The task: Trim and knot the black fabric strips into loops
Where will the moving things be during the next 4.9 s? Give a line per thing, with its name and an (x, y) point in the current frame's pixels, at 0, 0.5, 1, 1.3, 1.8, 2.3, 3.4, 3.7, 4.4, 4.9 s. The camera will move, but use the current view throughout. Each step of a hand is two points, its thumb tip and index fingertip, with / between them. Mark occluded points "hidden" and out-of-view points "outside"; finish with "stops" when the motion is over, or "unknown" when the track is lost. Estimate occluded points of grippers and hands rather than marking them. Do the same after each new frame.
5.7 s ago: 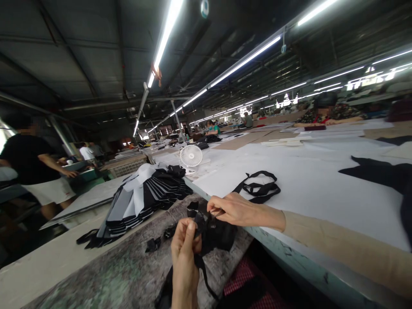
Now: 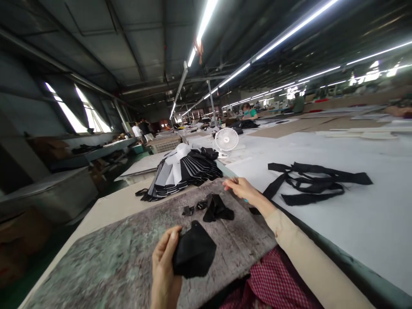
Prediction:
teal-handled thread snips: (245, 200) (246, 208) (248, 216) (249, 222) hidden hidden (258, 267) (262, 269) (258, 246) hidden
wide black fabric scrap: (194, 251) (216, 192) (212, 212) (216, 198) (204, 218) (208, 239) (212, 233) (214, 233) (214, 233) (208, 242)
left hand: (179, 228)/(180, 226) (203, 173)/(205, 173) (213, 194)/(216, 195) (206, 176)/(208, 174) (214, 229)/(210, 229) (228, 242)/(227, 241) (230, 243)/(214, 230) (235, 246)/(220, 234) (233, 246)/(220, 232) (227, 255)/(218, 248)

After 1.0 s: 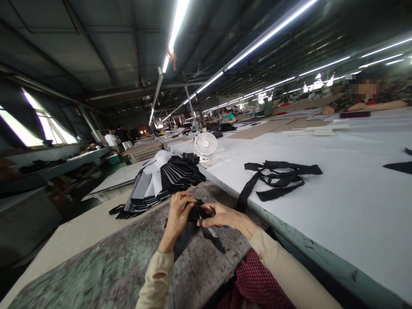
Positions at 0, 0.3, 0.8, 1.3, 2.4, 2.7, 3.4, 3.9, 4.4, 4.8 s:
teal-handled thread snips: (228, 218) (229, 223) hidden hidden (239, 268) (241, 268) (237, 247) hidden hidden hidden
wide black fabric scrap: (195, 219) (198, 204) (188, 227) (193, 248) (196, 241) (198, 241) (198, 241) (193, 251) (187, 256) (169, 233)
left hand: (192, 202)/(196, 201) (183, 184)/(186, 181) (196, 237)/(193, 238) (210, 248)/(210, 247) (211, 250)/(196, 238) (216, 251)/(202, 241) (214, 251)/(202, 239) (209, 263)/(199, 257) (181, 267)/(181, 271) (145, 264)/(143, 267)

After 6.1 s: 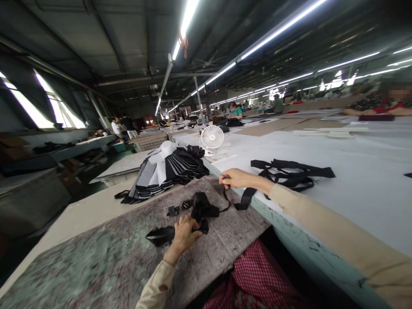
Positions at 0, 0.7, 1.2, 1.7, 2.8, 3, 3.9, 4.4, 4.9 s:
wide black fabric scrap: (166, 234) (188, 221) (197, 232) (170, 235) (179, 223) (176, 211) stops
thin black fabric strip: (226, 198) (224, 219) (252, 222) (242, 174) (241, 174) (242, 172) (240, 170) (256, 164) (256, 164)
left hand: (201, 232)/(200, 229) (189, 211)/(192, 212) (189, 207)/(190, 213) (164, 216)/(164, 210) (175, 209)/(175, 200) (188, 221)/(190, 213) (183, 205)/(185, 192) (195, 192)/(195, 196) (196, 187)/(196, 195)
right hand: (225, 182)/(221, 185) (205, 217)/(200, 209) (213, 208)/(222, 209) (233, 158)/(239, 167) (242, 162)/(241, 163) (242, 164)/(242, 165) (247, 162)/(245, 159) (225, 178)/(221, 178) (212, 192)/(211, 187)

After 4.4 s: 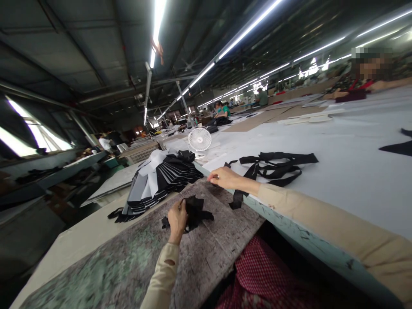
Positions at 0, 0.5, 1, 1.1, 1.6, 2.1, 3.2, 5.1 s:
large crumpled black fabric strip: (196, 211) (196, 208) (201, 200) (206, 199) (206, 205) (199, 207) (191, 199) (173, 231)
left hand: (186, 200)/(187, 203) (184, 194)/(186, 202) (192, 199)/(192, 199) (198, 201)/(194, 193) (194, 195)/(196, 198) (186, 185)/(188, 193) (198, 203)/(206, 210) (132, 262)/(129, 251)
right hand: (212, 180)/(209, 181) (200, 198)/(199, 192) (207, 178)/(209, 182) (205, 180)/(207, 184) (196, 198)/(206, 194) (200, 199)/(206, 201) (200, 202)/(208, 202) (205, 198)/(204, 198)

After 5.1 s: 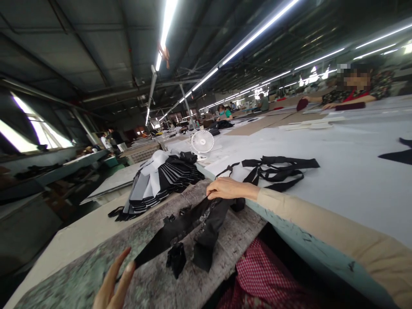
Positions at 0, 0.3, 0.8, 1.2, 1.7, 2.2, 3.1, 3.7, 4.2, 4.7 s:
teal-handled thread snips: hidden hidden hidden hidden hidden hidden (251, 230) (255, 251) (253, 259) (255, 261)
large crumpled black fabric strip: (178, 229) (201, 227) (190, 197) (177, 206) (156, 220) (179, 181) (217, 228) (220, 228) (221, 228) (218, 227)
ragged black fabric strip: (209, 236) (211, 250) (208, 234) (234, 194) (224, 207) stops
left hand: (140, 257)/(136, 246) (203, 224)/(195, 211) (189, 201)/(192, 209) unknown
right hand: (210, 198)/(208, 198) (200, 211)/(199, 211) (195, 201)/(204, 204) (227, 159)/(230, 168) (203, 180)/(201, 170) (181, 167)/(171, 159) (240, 230)/(235, 225) (245, 225)/(235, 234) (238, 239)/(241, 248) (238, 241)/(240, 246)

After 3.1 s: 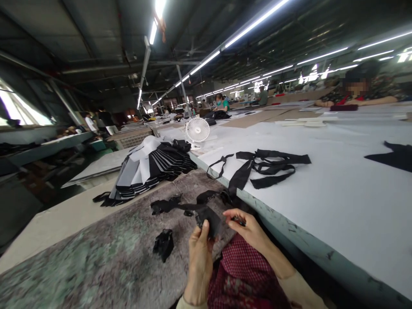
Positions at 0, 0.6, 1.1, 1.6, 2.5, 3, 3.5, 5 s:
teal-handled thread snips: (239, 221) (241, 240) (239, 247) (241, 250) (236, 231) hidden hidden (258, 142)
large crumpled black fabric strip: (206, 218) (209, 218) (210, 218) (207, 217) (200, 224) (194, 213) (179, 196) (186, 210)
left hand: (210, 222)/(210, 222) (221, 229)/(215, 220) (220, 227)/(212, 220) (218, 227)/(209, 218) (211, 229)/(204, 223) (201, 225)/(188, 217) (164, 184)/(166, 190) (176, 193)/(168, 183)
right hand: (228, 220)/(224, 215) (234, 216)/(223, 224) (226, 229)/(228, 237) (226, 231)/(227, 235) (222, 234)/(218, 222) (206, 213)/(205, 213) (171, 178)/(174, 180) (251, 128)/(250, 131)

